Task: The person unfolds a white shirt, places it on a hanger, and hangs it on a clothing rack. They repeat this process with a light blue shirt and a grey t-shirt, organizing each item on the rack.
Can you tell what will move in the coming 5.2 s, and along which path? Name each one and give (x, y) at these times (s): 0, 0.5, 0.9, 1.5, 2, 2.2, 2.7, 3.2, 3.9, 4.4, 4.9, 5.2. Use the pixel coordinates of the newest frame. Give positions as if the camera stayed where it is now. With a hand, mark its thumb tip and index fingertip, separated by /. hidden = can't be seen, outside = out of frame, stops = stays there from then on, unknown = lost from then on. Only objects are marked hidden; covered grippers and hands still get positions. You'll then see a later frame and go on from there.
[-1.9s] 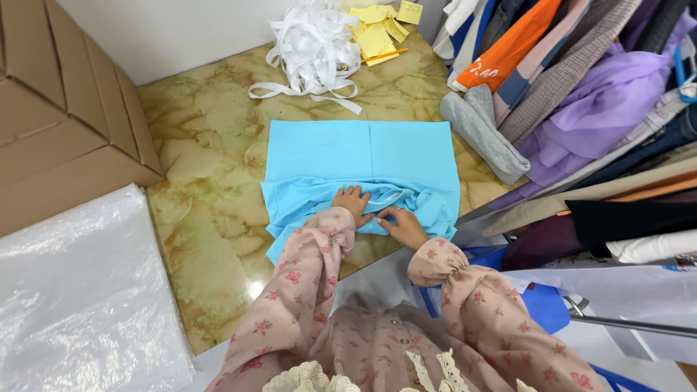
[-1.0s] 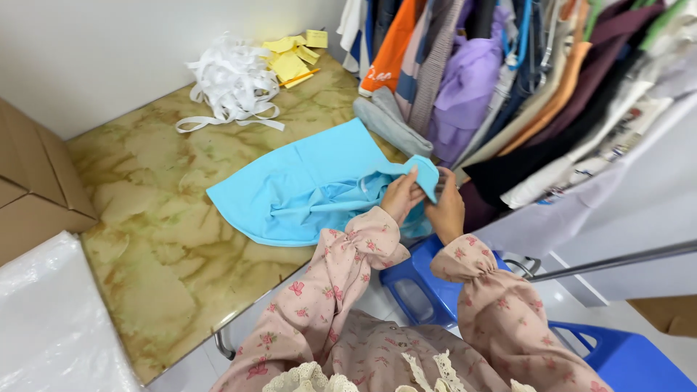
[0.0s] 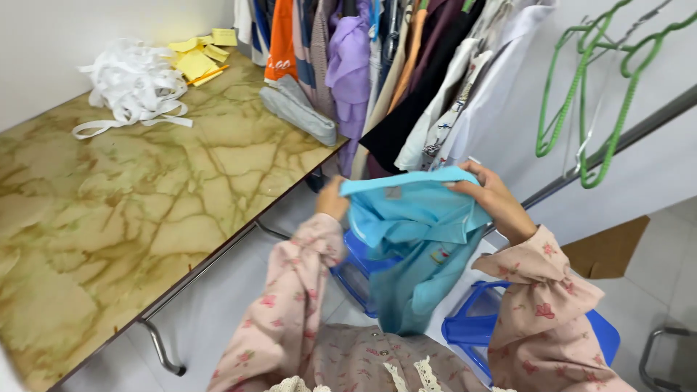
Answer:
light blue polo shirt: (414, 234) (406, 228) (407, 234) (392, 227) (373, 230) (367, 236) (351, 226) (351, 223) (356, 243) (328, 241) (306, 230) (301, 227)
green plastic hanger: (568, 82) (568, 82) (587, 57) (566, 79) (508, 139) (496, 129) (369, 195) (384, 175) (371, 167) (347, 179) (287, 167) (258, 172)
left hand: (344, 199)/(347, 181) (375, 161)/(393, 157) (390, 157)/(400, 158) (372, 146)/(371, 146) (356, 164)/(347, 170) (371, 173)/(364, 175) (300, 179)/(298, 161) (256, 176)/(245, 170) (334, 184)/(319, 182) (316, 206)/(304, 202) (258, 202)/(242, 205) (223, 204)/(206, 205)
right hand: (447, 186)/(448, 178) (502, 165)/(516, 145) (549, 124)/(590, 97) (527, 153)/(524, 160) (518, 164)/(494, 172) (494, 162)/(468, 175) (390, 190)/(396, 198) (399, 178)/(419, 190) (380, 190)/(388, 174) (399, 167)/(407, 151) (377, 168)/(379, 126) (412, 153)/(415, 142)

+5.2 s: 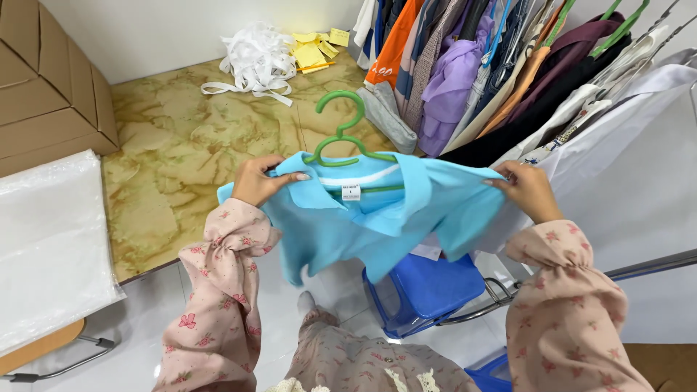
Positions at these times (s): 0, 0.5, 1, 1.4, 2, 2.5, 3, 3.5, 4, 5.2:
light blue polo shirt: (365, 218) (391, 244) (430, 255) (503, 307) (581, 355) (575, 231) (629, 177) (545, 238) stops
green plastic hanger: (341, 158) (418, 180) (483, 191) (582, 262) (674, 260) (688, 167) outside outside outside hidden
left hand: (303, 176)/(290, 173) (371, 192)/(361, 181) (360, 175)/(357, 169) (475, 202)/(482, 196) (534, 203)/(536, 178) (578, 171)/(587, 163) (577, 183)/(587, 175) (564, 170)/(577, 164) (466, 170)/(473, 168) (217, 74)/(225, 73)
right hand: (488, 184)/(494, 174) (446, 213)/(445, 205) (506, 229)/(508, 223) (605, 301)/(609, 310) (648, 301)/(659, 291) (612, 215)/(661, 206) (671, 127)/outside (620, 163)/(673, 159) (569, 194)/(581, 185) (384, 137)/(403, 120)

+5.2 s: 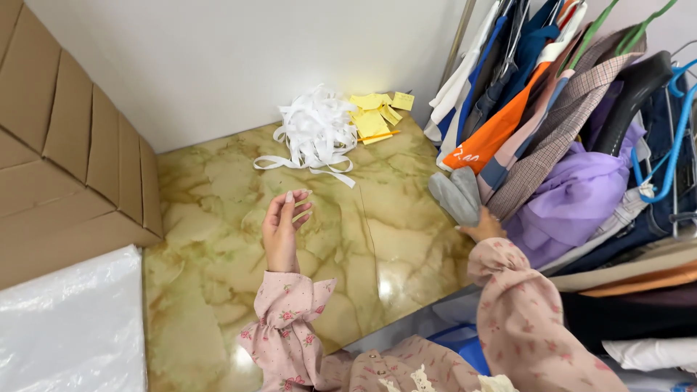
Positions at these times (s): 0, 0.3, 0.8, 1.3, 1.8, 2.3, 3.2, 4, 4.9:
grey t-shirt: (457, 197) (456, 208) (410, 192) (401, 281) (441, 351) (506, 354) (424, 326) (436, 368) (425, 347)
left hand: (290, 197)/(299, 192) (307, 189)/(316, 187) (431, 233)/(399, 207) (391, 283)/(396, 281) (348, 325)/(350, 334) outside/(478, 373) (453, 352)/(429, 354) (465, 375)/(443, 347) (410, 349)/(404, 358)
right hand: (457, 228)/(479, 206) (460, 227)/(472, 217) (416, 247)/(430, 213) (393, 310)/(421, 266) (529, 326)/(492, 302) (543, 283)/(510, 282) (471, 332)/(453, 317) (478, 328)/(445, 324) (467, 327)/(458, 294)

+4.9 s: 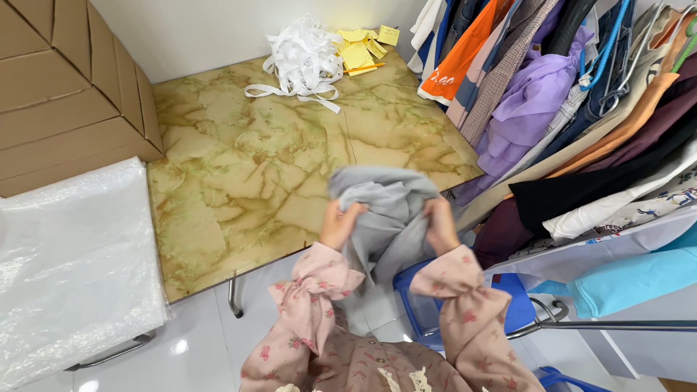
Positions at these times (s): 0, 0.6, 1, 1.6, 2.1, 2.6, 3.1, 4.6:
grey t-shirt: (387, 218) (379, 211) (368, 219) (370, 212) (359, 219) (371, 235) (395, 229) (389, 236)
left hand: (369, 202)/(365, 209) (386, 198)/(381, 198) (331, 190)/(329, 190) (360, 180)/(366, 184) (308, 176)/(308, 177) (294, 203)/(279, 202) (393, 213)/(388, 179) (369, 181)/(370, 179)
right hand: (426, 211)/(421, 189) (393, 209)/(410, 197) (411, 201)/(413, 187) (420, 211)/(399, 220) (407, 208)/(430, 191) (422, 189)/(414, 193) (408, 176)/(398, 182) (419, 191)/(410, 187)

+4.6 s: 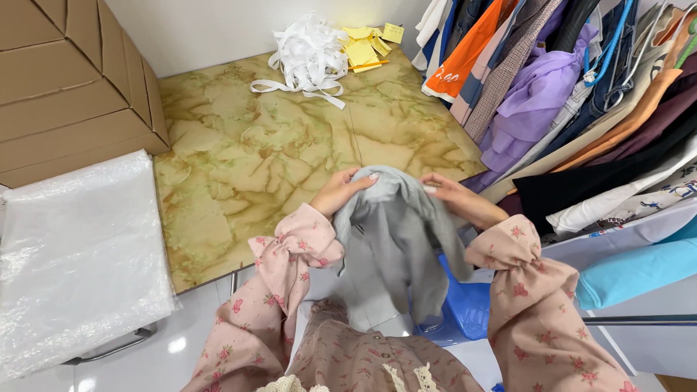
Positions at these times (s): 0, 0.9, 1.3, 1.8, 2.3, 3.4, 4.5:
grey t-shirt: (394, 234) (373, 228) (385, 230) (434, 242) (434, 244) (426, 237) (395, 222)
left hand: (375, 179)/(375, 177) (372, 185)/(376, 187) (368, 175)/(368, 169) (399, 206)/(404, 189) (421, 223)/(418, 196) (386, 211)/(384, 202) (346, 145)/(343, 145)
right hand: (426, 189)/(416, 185) (383, 217)/(382, 177) (415, 196)/(415, 177) (427, 178)/(424, 188) (433, 183)/(422, 196) (456, 217)/(447, 185) (482, 225)/(478, 211)

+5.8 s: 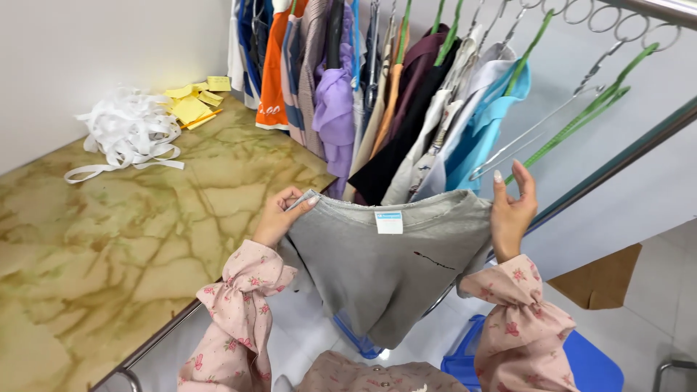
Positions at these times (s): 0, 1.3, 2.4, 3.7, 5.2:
grey t-shirt: (387, 261) (414, 264) (415, 268) (345, 305) (333, 307)
silver wire hanger: (539, 125) (550, 124) (560, 117) (380, 107) (335, 186)
green plastic hanger: (583, 117) (638, 121) (627, 153) stops
left hand: (316, 200)/(307, 201) (355, 197)/(347, 202) (360, 205)/(351, 209) (248, 256)/(244, 256) (304, 247)/(298, 253)
right hand: (500, 175)/(519, 161) (515, 164)/(522, 149) (527, 179)/(524, 171) (393, 201)/(398, 211) (359, 195)/(371, 222)

